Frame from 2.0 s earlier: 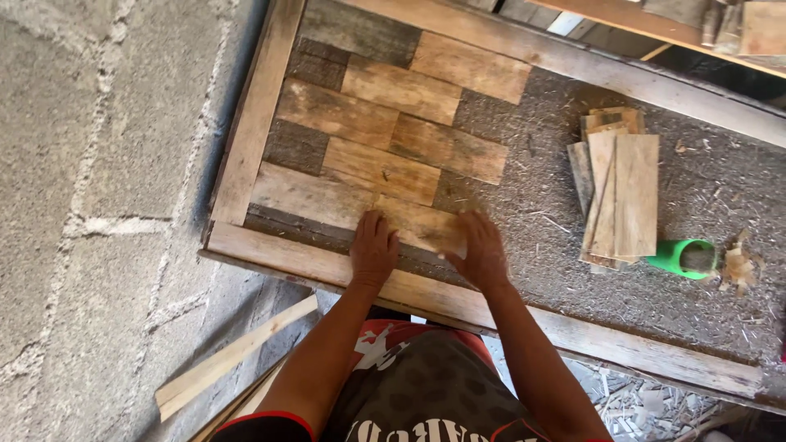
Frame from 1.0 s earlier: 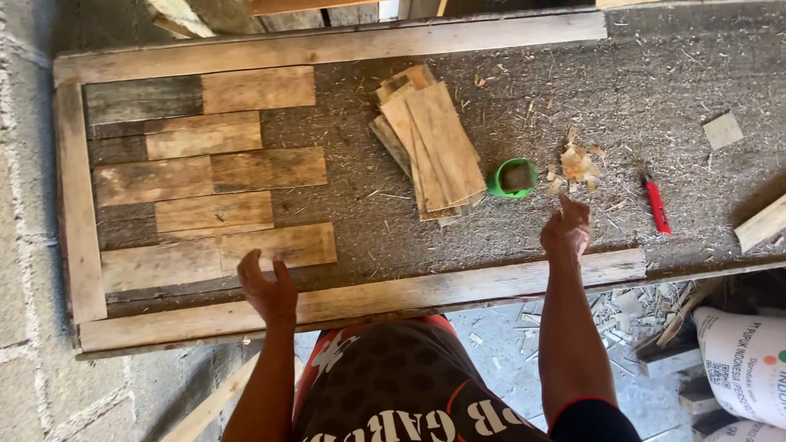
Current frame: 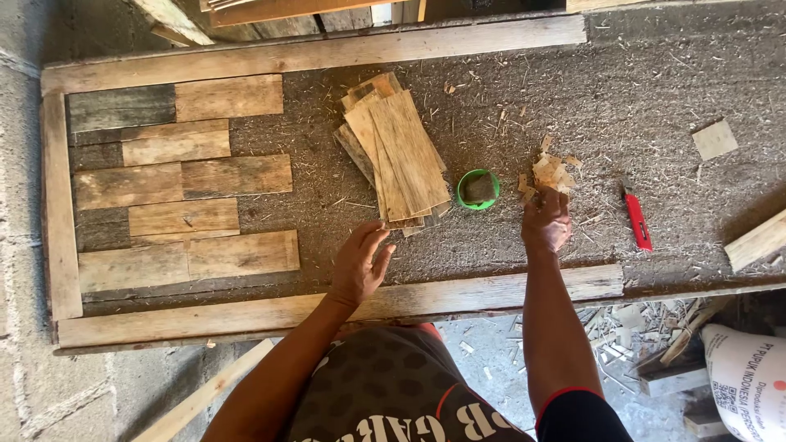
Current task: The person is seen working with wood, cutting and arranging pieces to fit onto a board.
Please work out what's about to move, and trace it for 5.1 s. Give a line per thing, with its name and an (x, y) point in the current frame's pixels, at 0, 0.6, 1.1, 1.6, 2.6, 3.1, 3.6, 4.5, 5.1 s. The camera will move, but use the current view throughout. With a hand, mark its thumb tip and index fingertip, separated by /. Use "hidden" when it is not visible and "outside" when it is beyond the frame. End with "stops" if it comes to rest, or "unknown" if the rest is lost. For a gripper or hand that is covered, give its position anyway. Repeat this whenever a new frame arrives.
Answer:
small brown paper tape strip: hidden (539, 203) (474, 211) (467, 201) (480, 198) (480, 195) (478, 199) (471, 192) (357, 194)
left hand: (392, 247)/(385, 229) (445, 242)/(439, 225) (471, 203)/(471, 209) (465, 196)/(464, 198) (474, 190)/(450, 210) (472, 192)/(454, 182) (470, 200)/(454, 184) (461, 195)/(447, 184) (347, 200)/(334, 192)
right hand: (534, 201)/(541, 190) (533, 199)/(533, 201) (484, 214)/(482, 213) (482, 204)/(493, 194) (483, 198)/(503, 189) (498, 195)/(509, 183) (495, 191)/(502, 176) (495, 183)/(496, 180) (368, 191)/(372, 190)

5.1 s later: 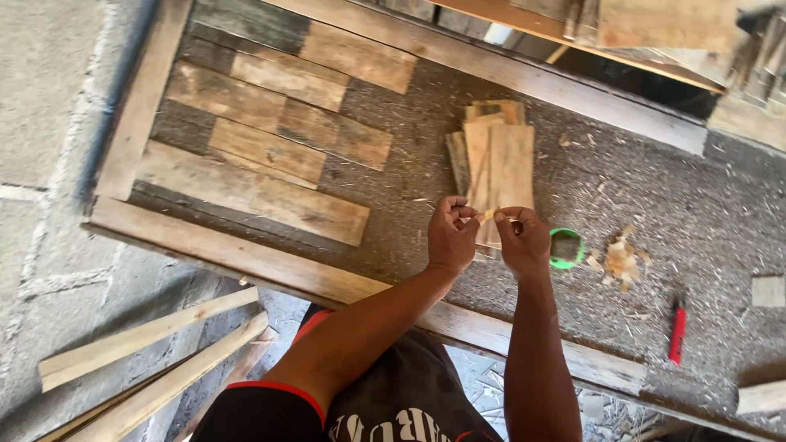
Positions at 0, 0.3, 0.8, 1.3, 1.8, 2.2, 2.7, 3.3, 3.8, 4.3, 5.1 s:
small brown paper tape strip: (488, 215) (396, 195) (297, 139) (279, 133) (277, 134) (275, 137) (277, 138) (270, 132) hidden hidden hidden
left hand: (481, 218)/(466, 203) (389, 196)/(374, 186) (282, 175)/(270, 164) (284, 170)/(271, 159) (282, 169)/(273, 157) (278, 170)/(273, 146) (281, 172)/(276, 145) (277, 164)/(269, 144) (263, 144)/(258, 118) (265, 146)/(260, 117) (266, 139)/(260, 120)
right hand: (499, 216)/(500, 216) (406, 189)/(409, 191) (299, 132)/(304, 132) (278, 128)/(285, 127) (275, 128)/(282, 129) (277, 129)/(283, 129) (273, 128)/(281, 127) (279, 123)/(278, 118) (275, 138)/(271, 116) (276, 144)/(273, 116) (277, 127)/(283, 123)

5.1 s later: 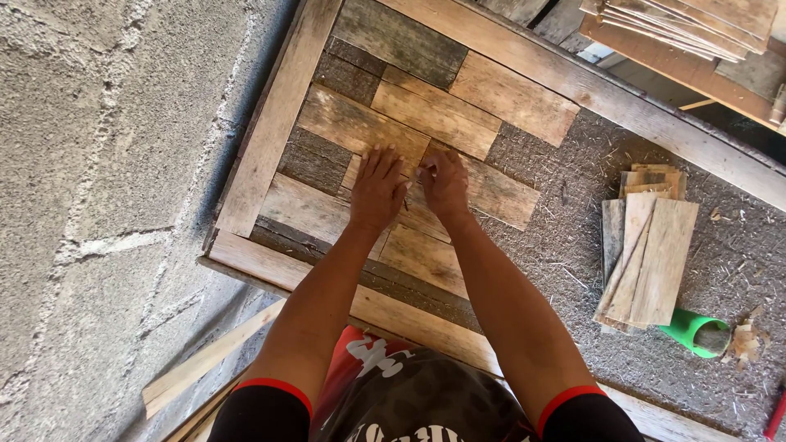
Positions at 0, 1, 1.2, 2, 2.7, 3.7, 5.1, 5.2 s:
left hand: (407, 181)/(401, 157) (409, 180)/(400, 155) (409, 180)/(401, 155) (398, 177)/(400, 153) (392, 175)/(400, 152) (516, 269)/(514, 251) (689, 359)/(679, 342) (703, 359)/(692, 347)
right hand: (420, 168)/(427, 165) (420, 171)/(427, 164) (421, 171)/(427, 162) (415, 169)/(429, 164) (441, 179)/(447, 177) (662, 357)/(674, 355) (711, 368)/(711, 359) (708, 369)/(709, 359)

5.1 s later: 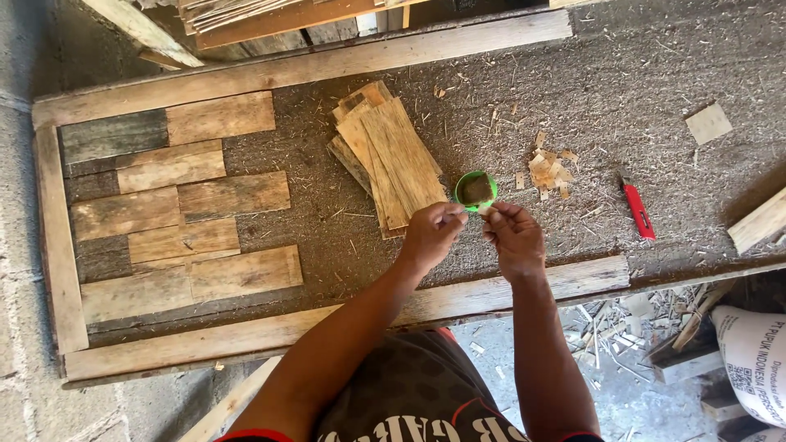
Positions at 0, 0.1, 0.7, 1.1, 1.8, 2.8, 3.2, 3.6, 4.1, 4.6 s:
small brown paper tape strip: (474, 210) (479, 212) (474, 211) (474, 206) (468, 199) (471, 205) (470, 202) (465, 205) (422, 203) (283, 211)
left hand: (464, 219)/(461, 210) (470, 211)/(471, 207) (473, 211)/(470, 213) (471, 200)/(466, 204) (470, 197)/(445, 215) (465, 204)/(450, 183) (457, 200)/(445, 187) (458, 203)/(446, 190) (417, 205)/(399, 190) (282, 226)/(270, 221)
right hand: (496, 214)/(494, 206) (492, 216)/(489, 207) (482, 214)/(483, 215) (476, 205)/(484, 209) (476, 202)/(481, 210) (482, 206)/(487, 208) (494, 196)/(494, 193) (476, 201)/(484, 197) (428, 197)/(435, 190) (289, 203)/(295, 203)

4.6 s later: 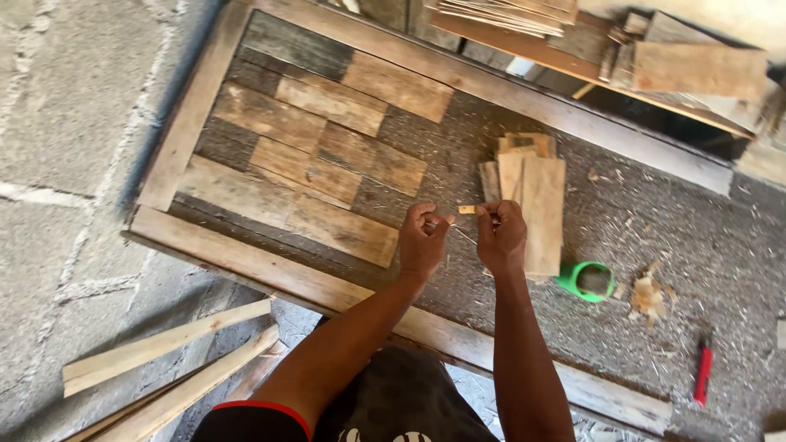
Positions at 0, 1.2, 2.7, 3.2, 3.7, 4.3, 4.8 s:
small brown paper tape strip: (467, 210) (336, 123) (334, 120) (335, 119) (334, 118) hidden hidden
left hand: (448, 220)/(434, 207) (330, 145)/(316, 118) (327, 147)/(327, 116) (328, 146)/(328, 118) (326, 145)/(327, 115) (328, 147)/(306, 109) (328, 147)/(309, 110)
right hand: (479, 208)/(482, 210) (340, 115)/(342, 117) (341, 115)/(343, 120) (335, 121)/(346, 117) (339, 113)/(347, 111) (333, 115)/(337, 103) (358, 98)/(357, 98)

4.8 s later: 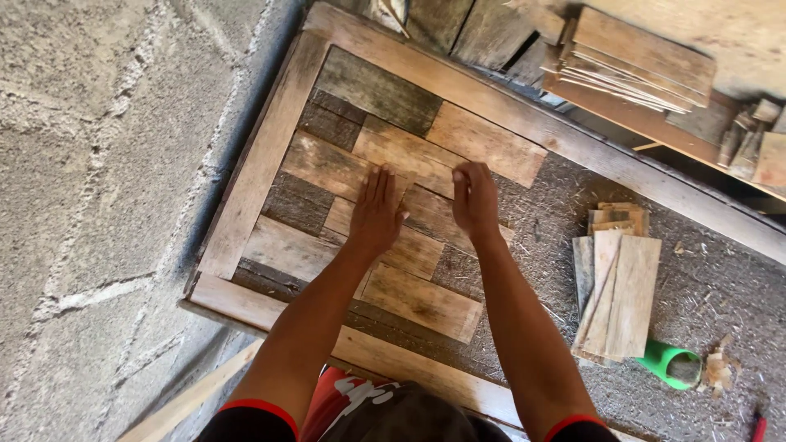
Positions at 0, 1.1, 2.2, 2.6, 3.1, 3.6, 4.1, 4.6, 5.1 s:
small brown paper tape strip: hidden hidden hidden (716, 404) (697, 408) (680, 394) (674, 373) (669, 372) (684, 384)
left hand: (406, 210)/(390, 170) (486, 304)/(467, 266) (612, 418)/(623, 382) (691, 418)/(680, 400) (702, 401)/(698, 399) (684, 390)/(679, 384) (683, 382)/(649, 357) (675, 369)/(634, 351) (691, 378)/(681, 354)
right hand: (458, 172)/(457, 172) (681, 400)/(689, 396) (681, 369)/(684, 370) (716, 413)/(718, 409) (709, 418)/(699, 410) (687, 402)/(680, 401) (674, 381)/(667, 385) (678, 381)/(669, 384) (686, 391)/(677, 391)

